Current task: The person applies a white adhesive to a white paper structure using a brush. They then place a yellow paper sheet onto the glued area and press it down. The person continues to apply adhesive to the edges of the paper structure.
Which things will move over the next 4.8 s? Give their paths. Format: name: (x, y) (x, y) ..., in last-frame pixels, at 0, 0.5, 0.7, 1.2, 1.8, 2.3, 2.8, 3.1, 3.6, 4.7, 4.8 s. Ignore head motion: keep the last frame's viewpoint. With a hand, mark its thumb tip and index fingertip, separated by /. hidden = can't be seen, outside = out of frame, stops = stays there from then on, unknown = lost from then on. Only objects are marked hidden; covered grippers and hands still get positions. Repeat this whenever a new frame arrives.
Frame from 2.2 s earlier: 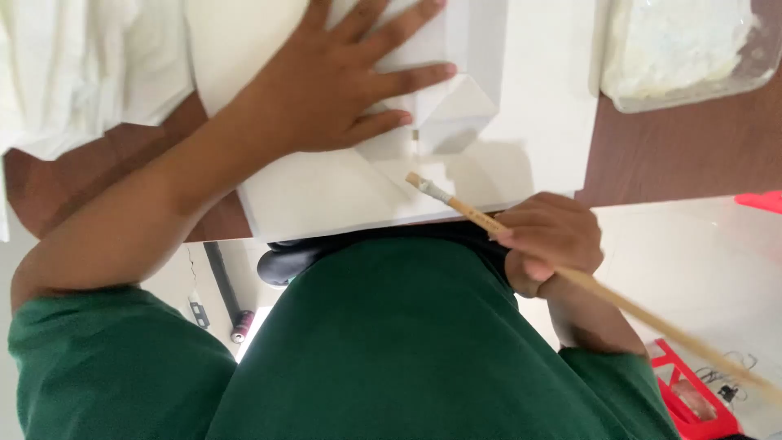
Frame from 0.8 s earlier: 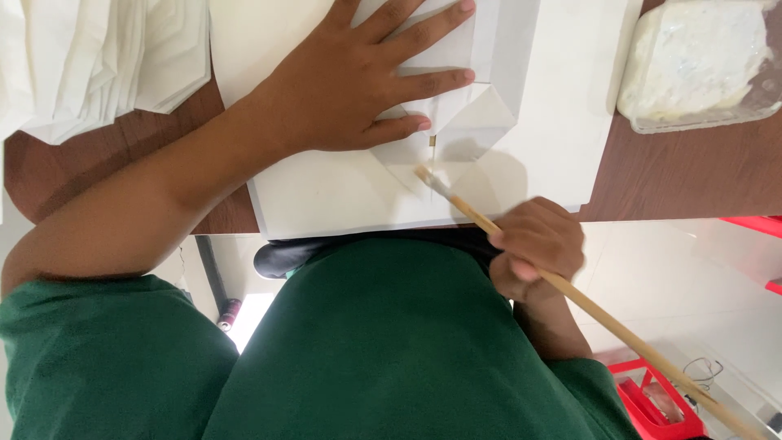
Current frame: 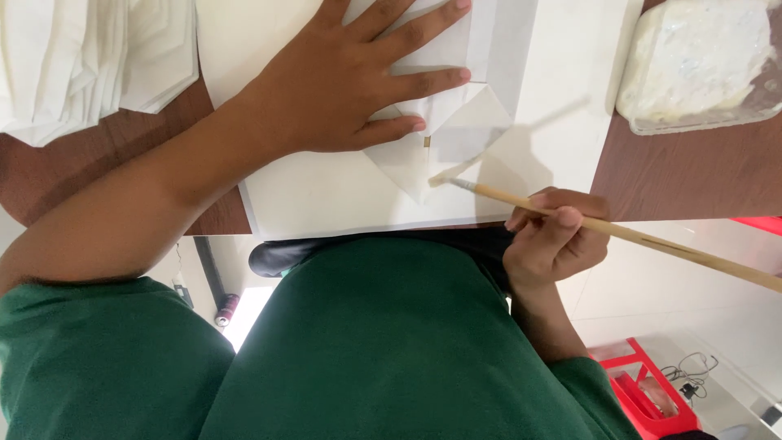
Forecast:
wooden glue brush: (605, 227) (565, 320) (538, 310) (548, 322) (545, 313) (562, 321) (554, 319) (593, 297) (608, 275) (713, 129) (734, 102)
folded white paper bag: (446, 49) (455, 48) (454, 46) (452, 43) (455, 43) (452, 44) (445, 43) (447, 38) (444, 44) outside outside
left hand: (427, 118)/(462, 69) (432, 115)/(468, 66) (432, 113)/(464, 69) (430, 119)/(468, 67) (430, 118)/(468, 68) (430, 120)/(473, 64) (424, 124)/(473, 59) (419, 129)/(476, 62) (428, 124)/(481, 75) (725, 73)/(718, 88) (756, 36)/(741, 53)
right hand: (576, 213)/(545, 206) (523, 300)/(503, 264) (485, 280)/(473, 241) (497, 290)/(480, 258) (510, 282)/(497, 253) (529, 305)/(501, 271) (543, 327)/(506, 271) (520, 269)/(496, 246) (573, 270)/(532, 244) (775, 157)/outside outside

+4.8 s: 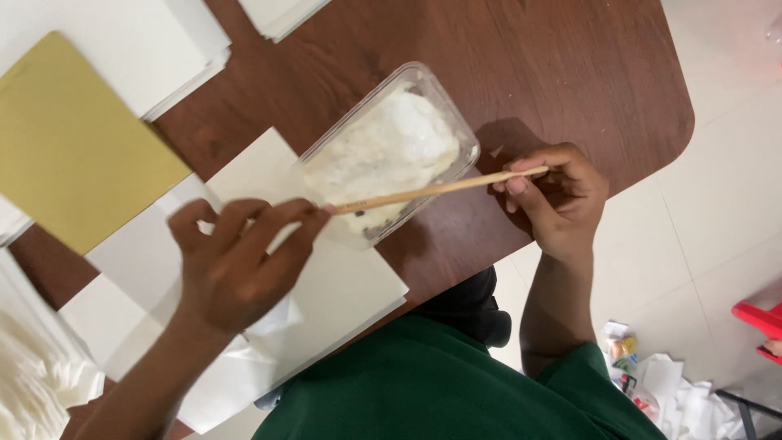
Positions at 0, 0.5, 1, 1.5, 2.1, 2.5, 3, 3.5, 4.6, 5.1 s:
wooden glue brush: (415, 193) (416, 160) (375, 158) stops
folded white paper bag: (169, 263) (169, 263) (169, 263) (191, 286) (188, 294) (184, 293) (189, 283) (198, 274) (204, 272) (203, 265)
left hand: (326, 201)/(322, 219) (310, 150)/(327, 168) (178, 267)/(226, 257) (200, 368)/(200, 353) (225, 385)/(205, 359) (212, 369)/(211, 382) (213, 370)/(208, 376) (207, 355)/(203, 353) (230, 348)/(224, 327) (234, 351)/(229, 322)
right hand: (509, 177)/(516, 169) (515, 144)/(522, 135) (550, 156)/(563, 157) (290, 366)/(292, 366) (265, 373)/(271, 373) (236, 367)/(235, 356) (261, 339)/(271, 331) (260, 320)/(275, 318) (230, 329)/(249, 308) (257, 336)/(249, 291)

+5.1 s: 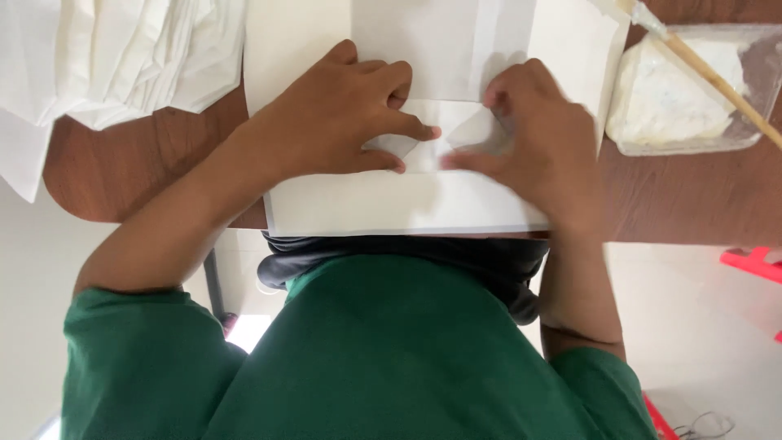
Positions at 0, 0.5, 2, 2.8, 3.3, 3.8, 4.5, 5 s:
folded white paper bag: (440, 59) (441, 64) (427, 69) (446, 120) (304, 207) (697, 117) (584, 58) outside
yellow cardboard template: hidden hidden hidden outside (77, 120) (226, 68) (396, 10) (494, 2)
left hand: (397, 167)/(427, 133) (396, 171)/(434, 100) (408, 165)/(410, 164) (272, 102)/(287, 81) (67, 194)/(83, 125) unknown
right hand: (444, 166)/(495, 113) (435, 155)/(492, 105) (466, 204)/(466, 223) (491, 253)/(465, 255) (454, 295)/(456, 292) (649, 220)/(625, 220) (518, 227)/(516, 220) (434, 186)/(434, 193)

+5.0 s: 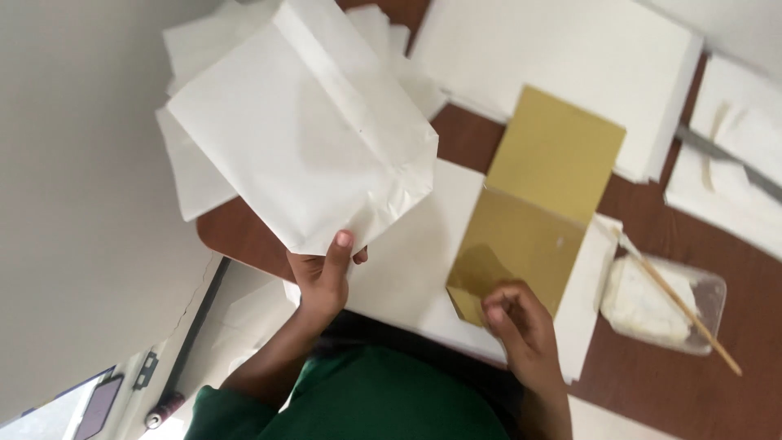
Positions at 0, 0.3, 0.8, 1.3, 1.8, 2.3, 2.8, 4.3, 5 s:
wooden glue brush: (670, 295) (670, 295) (670, 295) (670, 295) (670, 295) (670, 295) (704, 321) (727, 336) (727, 336)
clear plastic tub of white glue: (663, 303) (663, 303) (663, 303) (663, 303) (663, 303) (664, 303) (693, 334) (713, 342) (713, 342)
folded white paper bag: (312, 122) (287, 107) (285, 119) stops
yellow cardboard template: (538, 205) (537, 199) (539, 204) (539, 204) (539, 204) (539, 204) (539, 204) (568, 201) (551, 202)
white paper sheet: (434, 257) (434, 257) (434, 257) (434, 257) (434, 257) (434, 257) (456, 250) (466, 253) (470, 251)
stack of white paper sheets: (422, 269) (422, 269) (422, 269) (422, 269) (422, 269) (422, 269) (447, 255) (451, 258) (466, 240)
left hand: (345, 230)/(354, 234) (296, 181)/(322, 206) (352, 219)/(357, 239) (390, 245)/(380, 252) (475, 316)/(469, 318) (439, 256)/(417, 219) (433, 265)/(388, 219) (400, 253)/(396, 235) (395, 250)/(397, 222)
right hand: (493, 307)/(488, 314) (459, 321)/(471, 336) (402, 413)/(442, 396) outside outside (687, 351)/(741, 265) (679, 373)/(750, 328) (556, 333)/(550, 328) (551, 319)/(544, 315)

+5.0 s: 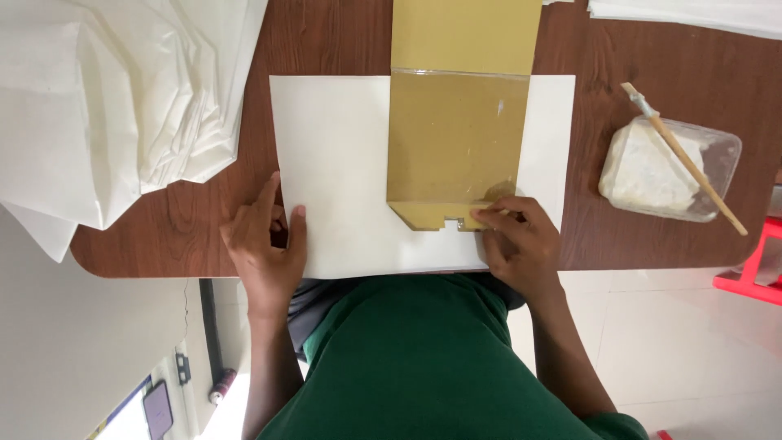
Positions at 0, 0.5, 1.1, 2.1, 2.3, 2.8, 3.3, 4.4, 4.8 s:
yellow cardboard template: (461, 75) (456, 75) (457, 78) (457, 77) (459, 76) (484, 77) (464, 69) (464, 59) (464, 59)
white paper sheet: (379, 174) (378, 169) (378, 166) (379, 167) (382, 166) (440, 141) (450, 149) (455, 174) (456, 173)
left hand: (295, 206)/(277, 178) (293, 201)/(278, 177) (290, 199)/(280, 178) (291, 202)/(279, 183) (290, 212)/(287, 216) (485, 215)/(479, 221) (483, 213)/(486, 199) (476, 231)/(494, 164) (461, 200)/(486, 137)
right hand: (487, 212)/(476, 214) (479, 223)/(479, 211) (465, 228)/(468, 209) (469, 228)/(472, 208) (470, 228)/(471, 209) (475, 229)/(485, 194) (507, 222)/(509, 181) (503, 207)/(493, 195) (507, 208)/(495, 201)

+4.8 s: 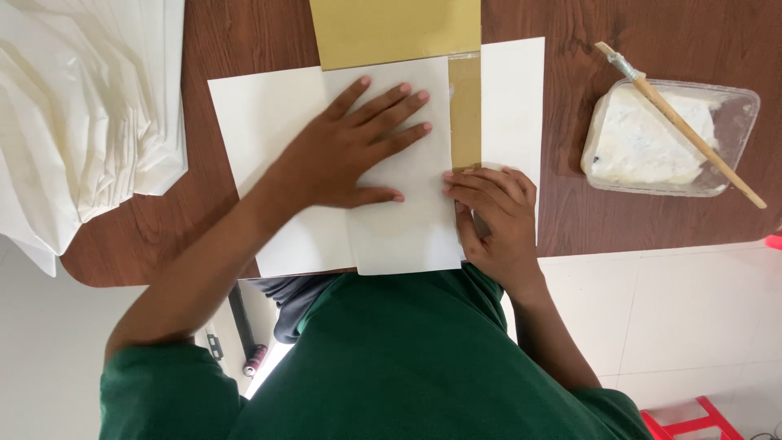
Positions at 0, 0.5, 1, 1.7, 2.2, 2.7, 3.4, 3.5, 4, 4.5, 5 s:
yellow cardboard template: (401, 50) (401, 50) (401, 50) (401, 50) (401, 50) (401, 50) (401, 50) (401, 50) (391, 47) (387, 39) (378, 44)
white paper sheet: (409, 165) (404, 165) (397, 165) (402, 164) (412, 165) (415, 168) (408, 175) (406, 176) (410, 189) (408, 166) (397, 160)
left hand: (409, 196)/(430, 125) (400, 189)/(425, 114) (392, 155)/(420, 116) (392, 154)/(422, 113) (392, 152)/(424, 115) (398, 154)/(429, 113) (387, 156)/(415, 112) (388, 155)/(413, 110) (401, 165)/(448, 154) (409, 166)/(462, 157) (405, 166)/(449, 156)
right hand: (461, 200)/(445, 194) (460, 200)/(444, 195) (441, 221)/(427, 214) (407, 265)/(389, 246) (485, 186)/(521, 142) (490, 185)/(499, 150) (508, 162)/(537, 131) (511, 154)/(532, 135) (502, 139)/(505, 157) (499, 128)/(508, 158) (500, 126)/(510, 162)

